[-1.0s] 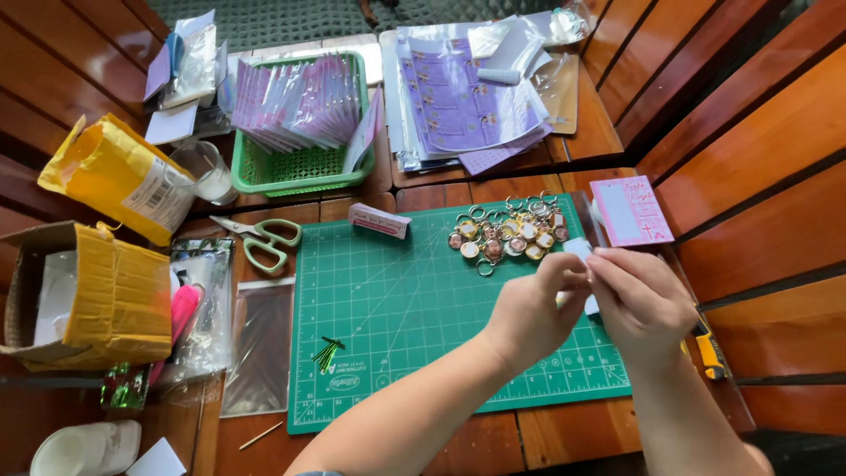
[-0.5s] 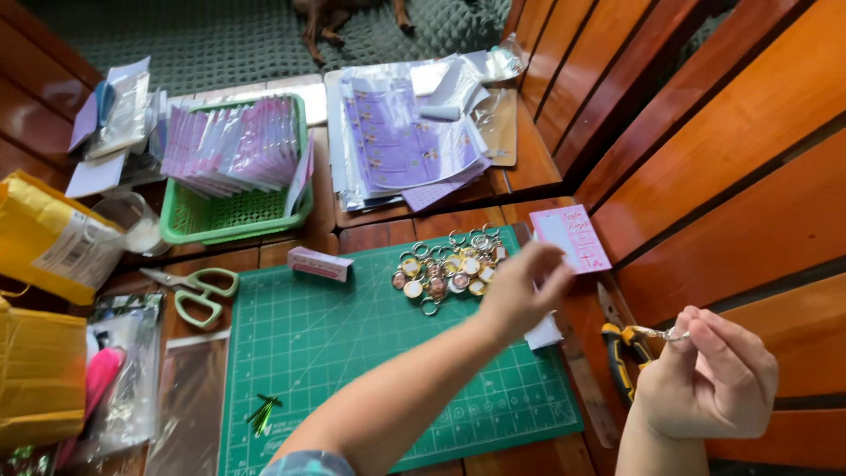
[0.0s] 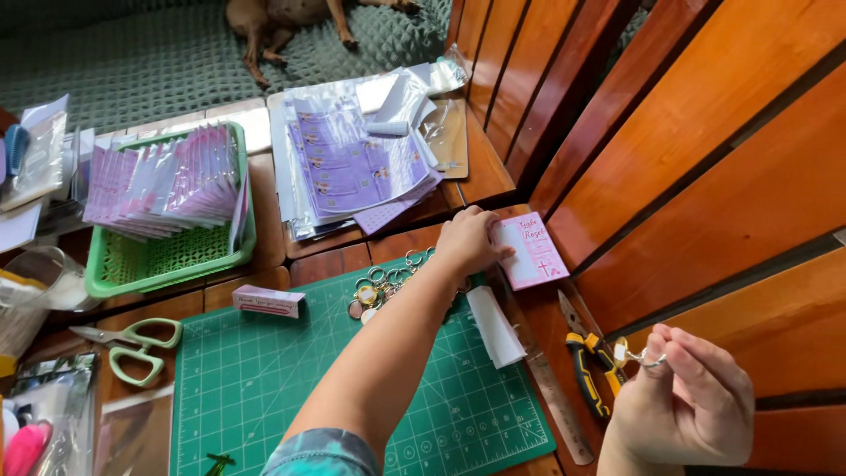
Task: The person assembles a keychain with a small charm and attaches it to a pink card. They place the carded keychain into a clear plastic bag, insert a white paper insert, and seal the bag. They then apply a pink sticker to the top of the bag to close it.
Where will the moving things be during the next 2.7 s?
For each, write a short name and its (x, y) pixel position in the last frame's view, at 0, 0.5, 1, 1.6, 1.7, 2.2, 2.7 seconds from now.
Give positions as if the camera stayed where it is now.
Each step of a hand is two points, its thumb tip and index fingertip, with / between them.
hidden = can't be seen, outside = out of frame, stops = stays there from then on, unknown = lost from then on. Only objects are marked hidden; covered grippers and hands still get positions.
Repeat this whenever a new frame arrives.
pink printed card: (529, 250) (519, 223) (447, 316) (362, 352) (352, 356) (326, 371) (328, 373)
metal keychain with round charm: (632, 354) (606, 350) (439, 349) (349, 393) (341, 395) (314, 397) (323, 390)
left hand: (513, 252)/(500, 220) (499, 216)/(489, 204) (433, 306)/(429, 304) (354, 351)/(349, 340) (346, 351)/(341, 342) (320, 355)/(312, 347) (308, 345)/(311, 327)
right hand: (654, 335)/(670, 348) (628, 332)/(641, 337) (454, 329)/(453, 327) (358, 349)/(347, 363) (351, 348)/(337, 363) (310, 354)/(289, 377) (307, 338)/(301, 343)

